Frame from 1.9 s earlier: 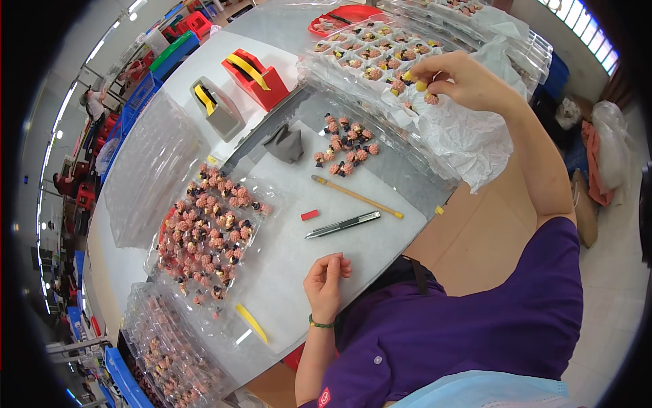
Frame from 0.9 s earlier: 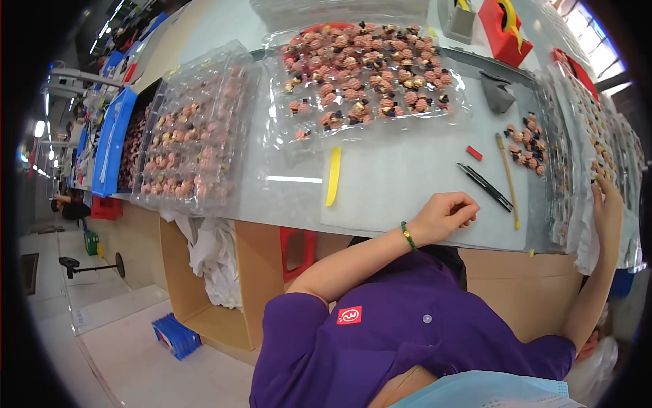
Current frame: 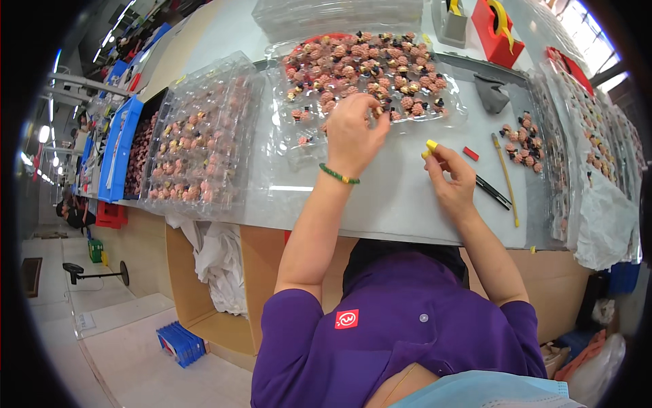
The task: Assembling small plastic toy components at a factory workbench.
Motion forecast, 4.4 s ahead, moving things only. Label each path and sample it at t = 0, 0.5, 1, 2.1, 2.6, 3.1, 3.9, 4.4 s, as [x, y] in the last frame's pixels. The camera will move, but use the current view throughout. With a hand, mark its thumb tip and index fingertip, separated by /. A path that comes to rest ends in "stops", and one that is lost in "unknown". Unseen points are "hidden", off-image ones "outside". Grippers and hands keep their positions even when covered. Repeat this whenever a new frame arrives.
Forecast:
small pink and black toy figurine: [378, 111] [426, 149] [427, 146] [424, 145] [434, 149] [438, 157] [440, 161] [438, 163]
wooden-handled brush with yellow end: [507, 178] [507, 178] [507, 178] [507, 178] [508, 173] [507, 198] [494, 140] [494, 137]
left hand: [384, 114]/[375, 105] [421, 144]/[426, 134] [420, 146]/[424, 134] [417, 143]/[419, 134] [424, 148]/[430, 137] [427, 149]/[436, 142] [432, 156]/[438, 150] [432, 158]/[438, 152]
right hand: [429, 160]/[429, 145] [436, 154]/[432, 145] [435, 156]/[445, 133] [444, 153]/[451, 133] [512, 173]/[512, 165] [500, 156]/[499, 140] [464, 138]/[462, 143] [468, 135]/[465, 140]

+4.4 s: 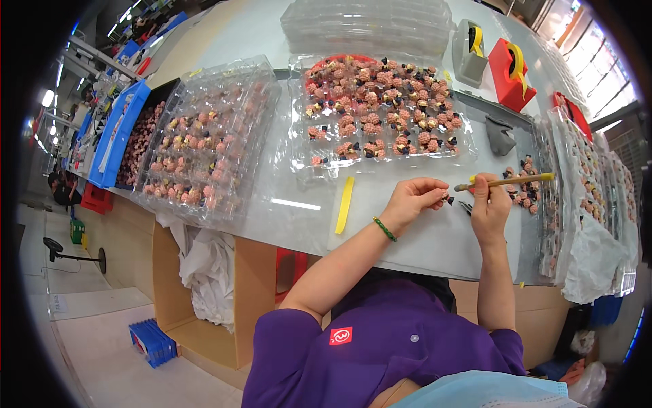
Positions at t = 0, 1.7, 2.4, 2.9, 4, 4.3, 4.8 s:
wooden-handled brush with yellow end: [504, 182] [508, 172] [500, 170] [507, 177] [507, 189] [512, 210] [512, 210]
right hand: [480, 177]/[476, 181] [483, 169]/[475, 176] [480, 169]/[470, 177] [482, 176]/[472, 180] [517, 206]/[508, 194] [501, 206]/[499, 193] [483, 199]/[486, 187]

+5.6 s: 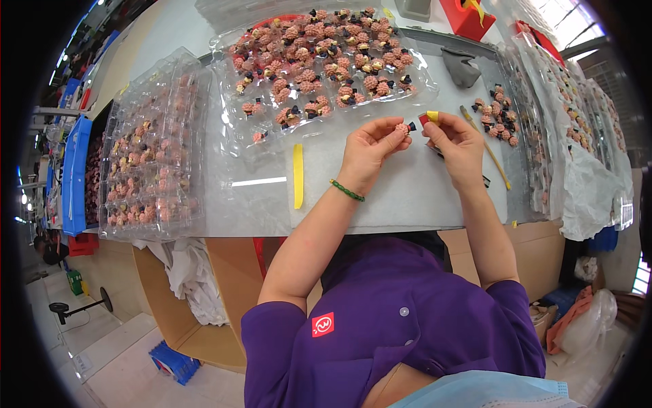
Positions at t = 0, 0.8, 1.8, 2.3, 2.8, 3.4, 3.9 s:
small pink and black toy figurine: [405, 129] [412, 139] [411, 163] [411, 166] [405, 163] [409, 164] [400, 157]
small red eraser block: [425, 120] [428, 148] [419, 158] [416, 153] [411, 155] [415, 151] [409, 153]
left hand: [400, 131]/[402, 120] [406, 141]/[406, 129] [410, 168]/[410, 154] [408, 171]/[413, 160] [409, 170]/[403, 150] [409, 171]/[403, 152] [402, 165]/[389, 141]
right hand: [429, 125]/[428, 116] [435, 150]/[437, 140] [424, 156]/[434, 150] [422, 154]/[433, 149] [419, 157]/[431, 151] [420, 153]/[432, 152] [413, 159]/[426, 157]

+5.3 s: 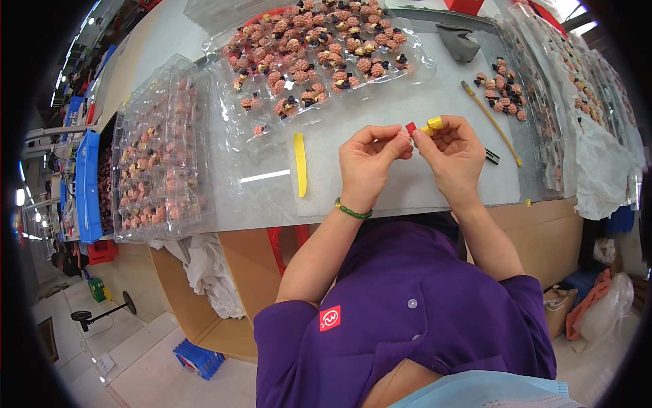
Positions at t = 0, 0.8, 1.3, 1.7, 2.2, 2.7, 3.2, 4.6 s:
small pink and black toy figurine: [406, 136] hidden hidden hidden hidden hidden hidden [368, 126]
small red eraser block: [412, 130] [430, 113] [421, 103] [418, 104] [417, 106] [430, 105] [427, 105] hidden
left hand: [404, 138]/[401, 128] [417, 129]/[421, 123] [414, 121]/[415, 118] [412, 112]/[405, 108] [411, 117]/[404, 114] [420, 139]/[420, 134] [416, 130]/[416, 127] [359, 131]/[356, 124]
right hand: [419, 134]/[431, 121] [436, 120]/[444, 112] [430, 110]/[437, 104] [424, 110]/[433, 103] [426, 113]/[432, 105] [439, 116]/[447, 108] [434, 119]/[441, 109] [417, 123]/[412, 116]

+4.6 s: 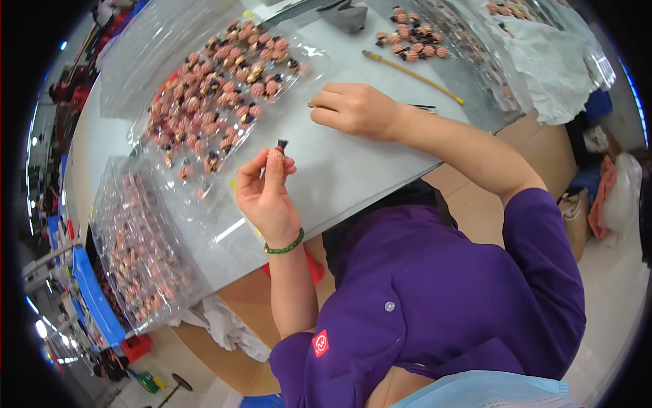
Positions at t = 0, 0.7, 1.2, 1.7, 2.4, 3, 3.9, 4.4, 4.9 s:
small pink and black toy figurine: [280, 149] [328, 150] [323, 152] [328, 149] stops
black pen-shaped craft knife: [422, 108] [422, 108] [422, 108] [369, 108] [379, 124] [379, 121] stops
left hand: [274, 159]/[268, 152] [322, 156]/[319, 144] [324, 159]/[316, 143] [333, 157]/[322, 141] [333, 162]/[325, 143] [332, 160]/[326, 146] [325, 161]/[319, 147] [328, 159]/[322, 145] [331, 159]/[324, 145]
right hand: [333, 117]/[324, 114] [368, 74]/[352, 67] [362, 86]/[353, 78] [375, 113]/[365, 100] [355, 143]/[345, 131] [357, 144]/[346, 132] stops

